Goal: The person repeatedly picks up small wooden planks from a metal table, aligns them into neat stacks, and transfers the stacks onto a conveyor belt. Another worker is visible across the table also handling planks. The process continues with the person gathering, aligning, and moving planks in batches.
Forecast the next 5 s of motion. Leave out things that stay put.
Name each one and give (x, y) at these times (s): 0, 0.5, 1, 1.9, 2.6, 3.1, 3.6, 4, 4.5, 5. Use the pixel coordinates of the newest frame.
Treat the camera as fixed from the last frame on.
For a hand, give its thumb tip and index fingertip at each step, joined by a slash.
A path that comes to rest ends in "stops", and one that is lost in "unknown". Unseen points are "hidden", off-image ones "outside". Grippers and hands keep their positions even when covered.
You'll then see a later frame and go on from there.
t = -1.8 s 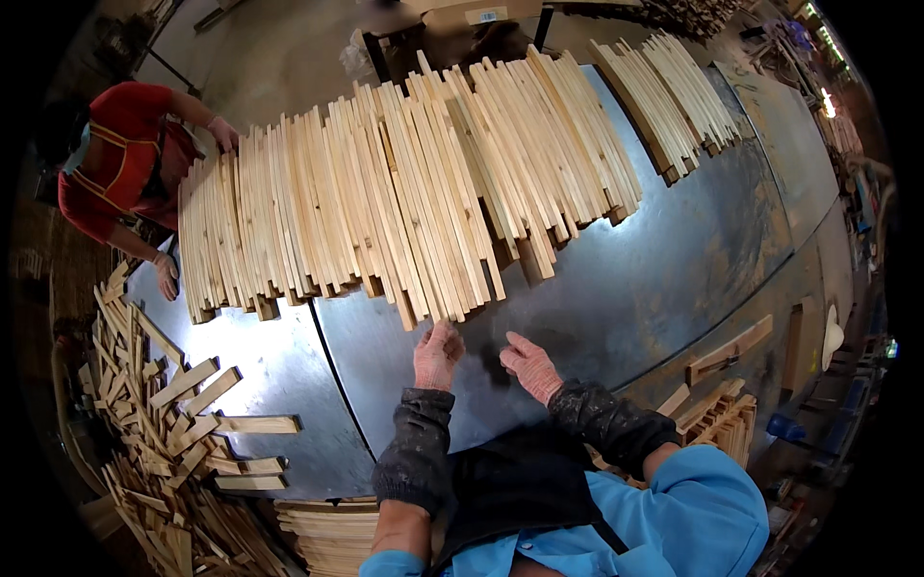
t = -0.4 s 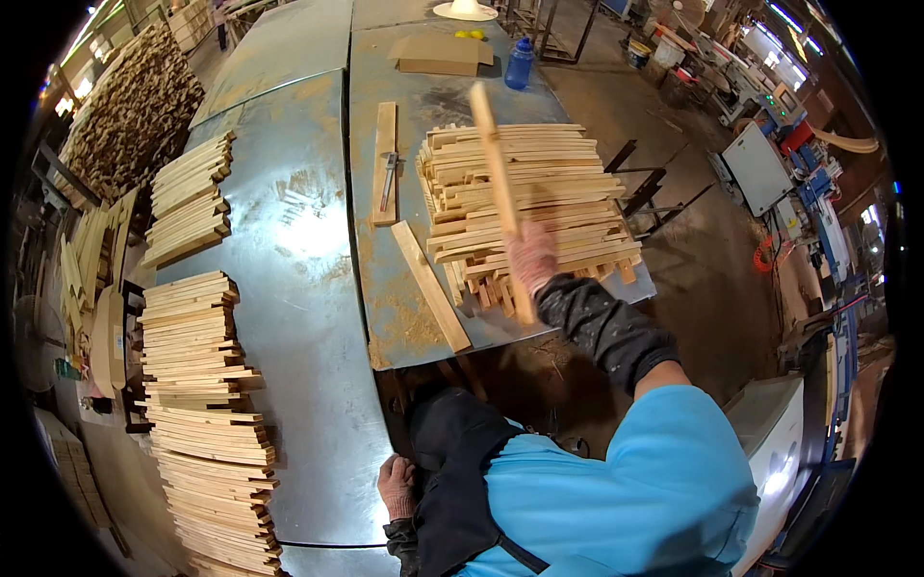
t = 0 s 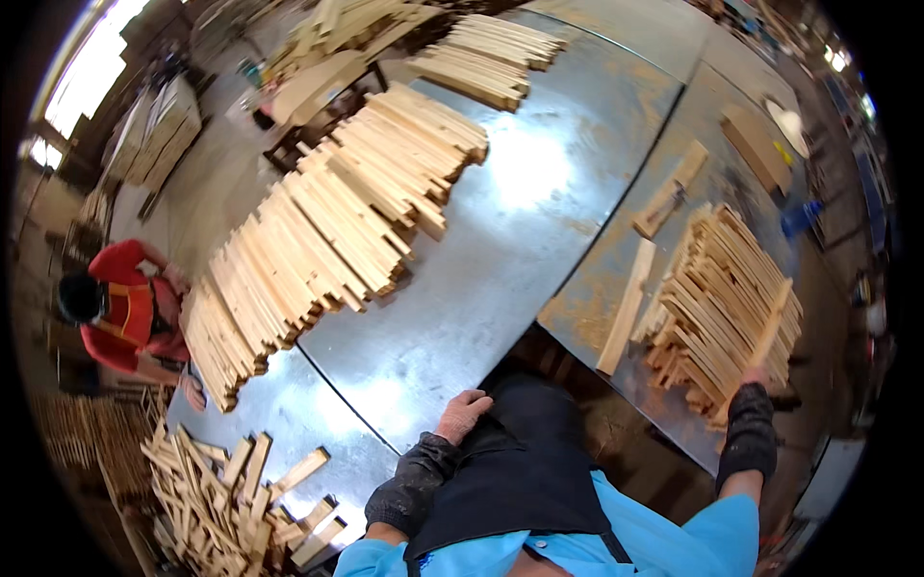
wooden plank: (762, 346) (769, 294) (769, 294) (769, 294) hidden hidden hidden hidden hidden hidden
wooden plank: hidden hidden hidden (349, 210) (322, 284) (353, 399) hidden hidden hidden hidden
left hand: (489, 400)/(485, 397) (479, 388)/(479, 390) (455, 370)/(457, 373) (381, 247)/(372, 259) (379, 323)/(370, 319) (424, 409)/(417, 408) outside (323, 432)/(329, 425) (334, 287)/(321, 300) (346, 271)/(315, 284)
right hand: (750, 364)/(759, 364) (551, 250)/(548, 243) (396, 261)/(406, 249) (387, 252)/(390, 245) (394, 268)/(395, 256) (412, 263)/(411, 259) (412, 248)/(407, 237) (403, 272)/(398, 253) (381, 242)/(391, 224) (361, 239)/(379, 226)

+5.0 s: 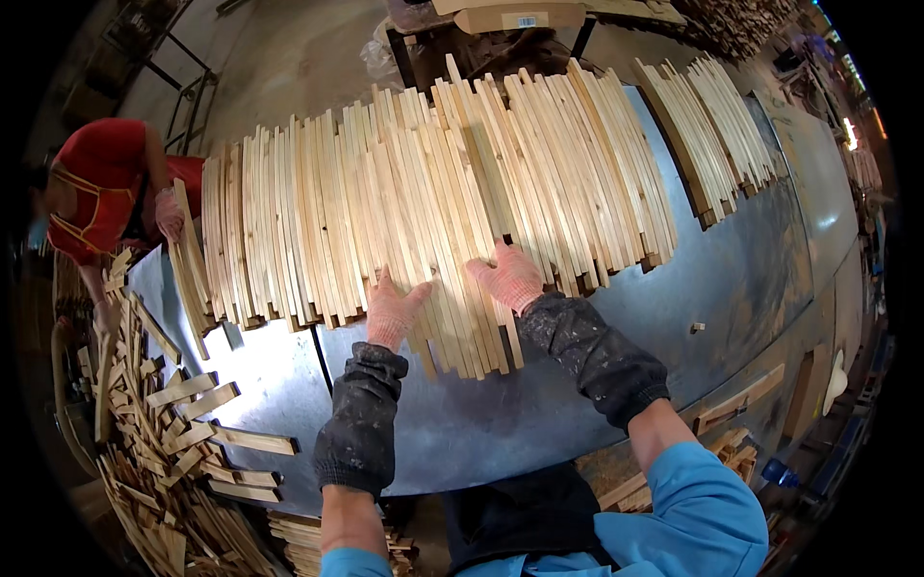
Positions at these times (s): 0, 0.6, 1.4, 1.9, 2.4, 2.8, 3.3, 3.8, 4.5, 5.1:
bundle of wooden planks: (442, 252) (401, 389) outside outside outside outside outside outside outside outside
left hand: (428, 286)/(377, 265) (415, 449)/(368, 415) outside outside outside outside outside outside outside outside
right hand: (474, 264)/(499, 251) (454, 419)/(465, 374) outside outside outside outside outside outside outside outside

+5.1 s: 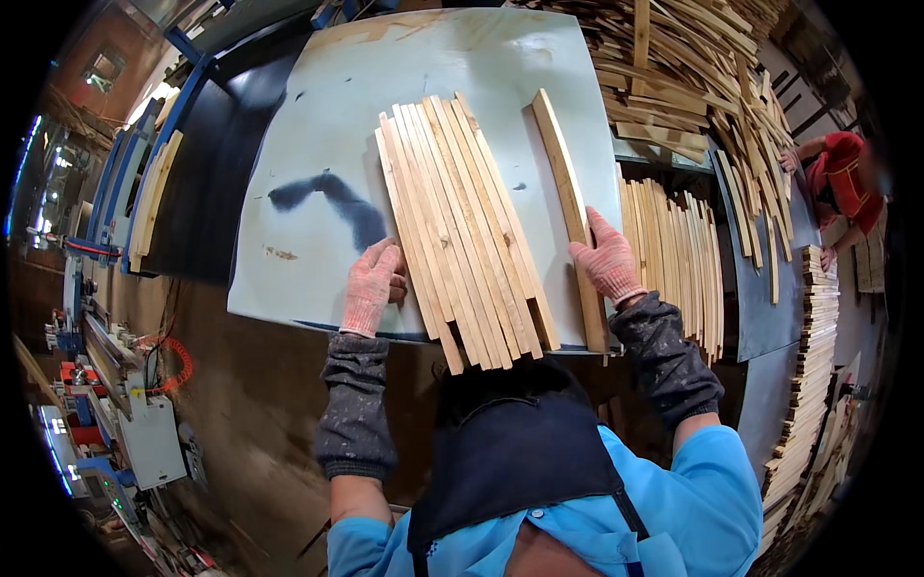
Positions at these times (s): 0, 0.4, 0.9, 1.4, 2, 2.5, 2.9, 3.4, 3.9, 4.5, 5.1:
wooden plank: (573, 216) (579, 218) (581, 217) (582, 216) (577, 219) (575, 221) (569, 202) (528, 196) (573, 194) (580, 228) hidden
wooden plank: hidden hidden hidden hidden (419, 222) (411, 226) (415, 192) (541, 173) (585, 195) (586, 204) hidden
pair of wooden planks: hidden hidden (393, 255) (385, 259) (362, 253) (377, 222) (377, 222) (377, 222) (377, 222) (377, 222) (385, 221)
left hand: (394, 248)/(399, 242) (412, 248)/(402, 241) (443, 262)/(414, 231) (427, 260)/(409, 235) (400, 252)/(374, 223) (416, 264)/(411, 257) (417, 245)/(412, 226) (525, 251)/(513, 207) (455, 288)/(440, 268) (435, 309)/(421, 276) (378, 268)/(357, 246)
right hand: (576, 243)/(591, 208) (578, 237)/(585, 216) (580, 238)/(587, 214) (580, 238)/(588, 214) (574, 237)/(588, 214) (574, 239)/(583, 215) (568, 218)/(567, 195) (540, 198)/(538, 165) (584, 223)/(604, 191) (589, 239)/(588, 232) outside

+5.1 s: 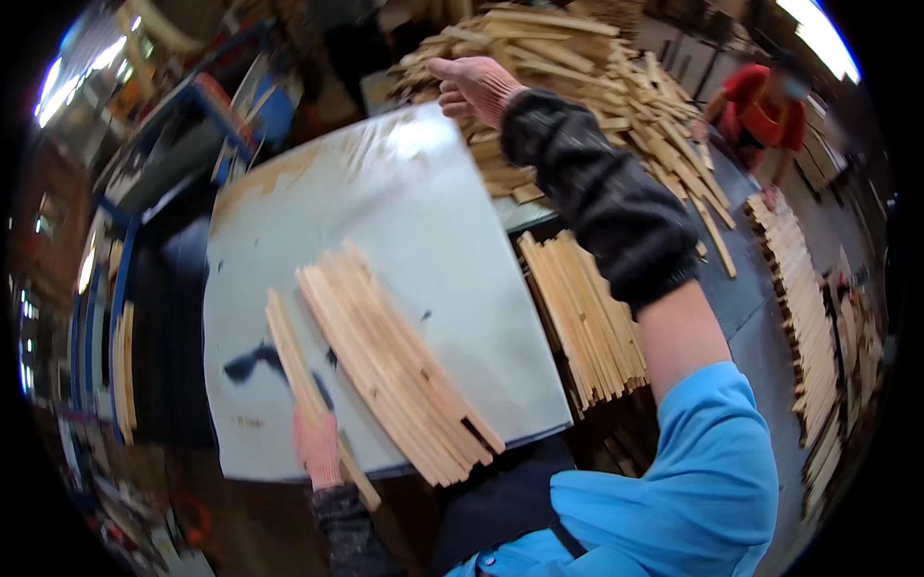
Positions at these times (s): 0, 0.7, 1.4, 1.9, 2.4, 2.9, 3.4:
bundle of wooden planks: (390, 368) (391, 369) (239, 377) (153, 381) (134, 377) hidden hidden
pair of wooden planks: (310, 397) (346, 400) hidden hidden hidden hidden hidden
left hand: (331, 417)/(308, 401) (361, 400)/(354, 385) (243, 388)/(222, 366) (188, 480)/(181, 475) (323, 511)/(328, 516) (309, 479)/(308, 480) (420, 488)/(415, 478)
right hand: (432, 60)/(436, 79) (433, 334)/(433, 344) (266, 383)/(283, 364) (167, 383)/(183, 373) (167, 414)/(170, 412) (250, 483)/(251, 476) (513, 565)/(516, 545)

